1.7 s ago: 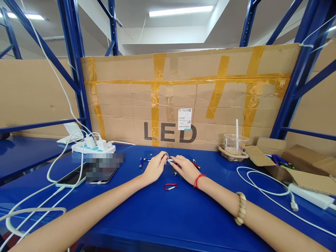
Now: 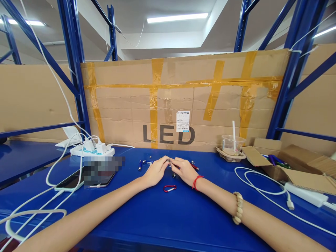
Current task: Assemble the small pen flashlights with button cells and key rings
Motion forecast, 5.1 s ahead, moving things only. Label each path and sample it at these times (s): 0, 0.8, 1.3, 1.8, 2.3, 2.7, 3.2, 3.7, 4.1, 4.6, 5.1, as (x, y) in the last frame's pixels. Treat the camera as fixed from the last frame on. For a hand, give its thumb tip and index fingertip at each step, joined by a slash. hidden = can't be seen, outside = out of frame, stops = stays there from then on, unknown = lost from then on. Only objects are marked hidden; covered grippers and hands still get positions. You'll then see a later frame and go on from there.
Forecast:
black mini flashlight with key ring and carabiner: (171, 163) (167, 166) (165, 166) (168, 163) (169, 164) (171, 166) (171, 165) (171, 168) stops
left hand: (169, 161)/(171, 165) (172, 161)/(170, 167) (170, 158)/(169, 164) (169, 158)/(169, 164) (169, 161)/(170, 167) (168, 164)/(165, 172) (166, 167)/(162, 173) (166, 166)/(166, 174) stops
right hand: (172, 164)/(171, 169) (173, 160)/(167, 156) (173, 161)/(168, 155) (173, 162)/(167, 156) (174, 163)/(165, 160) (174, 165)/(168, 165) (173, 167)/(166, 164) (171, 170)/(163, 164) stops

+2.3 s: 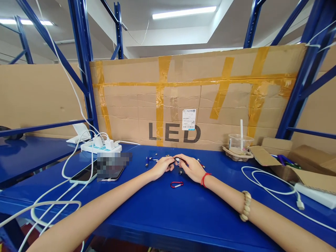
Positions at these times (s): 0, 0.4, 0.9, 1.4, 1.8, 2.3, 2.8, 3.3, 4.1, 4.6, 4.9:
black mini flashlight with key ring and carabiner: (176, 161) (178, 163) (178, 163) (178, 165) (178, 166) (178, 166) (178, 167) (176, 166) (175, 163) stops
left hand: (176, 158)/(176, 165) (175, 161)/(173, 169) (172, 164)/(169, 170) (173, 163)/(173, 171) (172, 163)/(170, 170) (172, 161)/(172, 171) (173, 162)/(172, 172) (174, 165)/(176, 169) (175, 166)/(174, 173) stops
right hand: (181, 161)/(172, 157) (181, 163)/(175, 162) (180, 164)/(173, 161) (178, 167)/(170, 162) stops

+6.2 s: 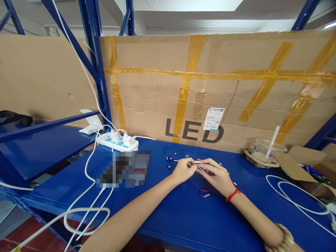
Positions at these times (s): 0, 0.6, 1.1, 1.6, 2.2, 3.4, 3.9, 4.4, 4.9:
left hand: (195, 167)/(195, 170) (200, 173)/(200, 176) (202, 175)/(201, 177) (202, 173)/(205, 173) (203, 171)/(206, 170) (203, 168)/(205, 166) (204, 169)/(205, 170) (204, 168)/(205, 163) (204, 169)/(205, 168)
right hand: (200, 170)/(196, 167) (205, 173)/(203, 174) (203, 175)/(205, 175) (204, 172)/(207, 172) (204, 169)/(206, 169) (206, 168)/(204, 166) (208, 171)/(208, 170) (209, 169)/(204, 162) (210, 170)/(206, 166)

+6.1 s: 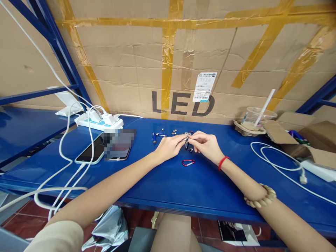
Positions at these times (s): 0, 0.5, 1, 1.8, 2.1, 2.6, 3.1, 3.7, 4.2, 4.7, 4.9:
black mini flashlight with key ring and carabiner: (186, 141) (187, 140) (188, 140) (187, 143) (187, 146) (188, 145) (187, 145) (187, 145) (186, 144) (187, 147) (189, 149)
left hand: (185, 140)/(190, 136) (185, 140)/(188, 136) (186, 140)/(189, 137) (185, 143)/(187, 139) (187, 149)/(185, 145) (186, 146)/(186, 140) (184, 147)/(184, 141) (184, 146)/(184, 140) (184, 146)/(183, 140) (186, 146)/(189, 143) (186, 147)/(187, 145)
right hand: (188, 140)/(188, 140) (190, 138)/(187, 136) (190, 139)/(188, 139) (190, 142)/(188, 143) (190, 146)/(189, 147) (191, 145)/(189, 145) (189, 145)/(188, 144) (190, 145)/(189, 144) (190, 143)/(188, 142) (190, 147)/(189, 145) (192, 150)/(191, 148)

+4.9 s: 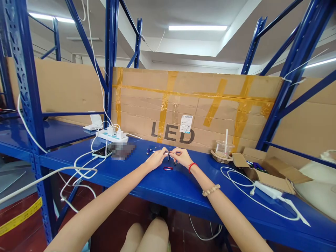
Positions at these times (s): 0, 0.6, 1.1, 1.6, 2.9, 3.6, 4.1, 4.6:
left hand: (167, 154)/(169, 154) (166, 155)/(169, 154) (168, 157)/(171, 154) (169, 158)/(169, 156) (161, 148)/(162, 146) (161, 147)/(163, 150) (167, 153)/(167, 156) (167, 153)/(167, 157)
right hand: (169, 153)/(171, 155) (167, 155)/(170, 158) (172, 147)/(167, 147) (169, 145)/(160, 153) (167, 152)/(167, 158) (167, 153)/(167, 157) (166, 154)/(170, 159) (166, 154)/(169, 160)

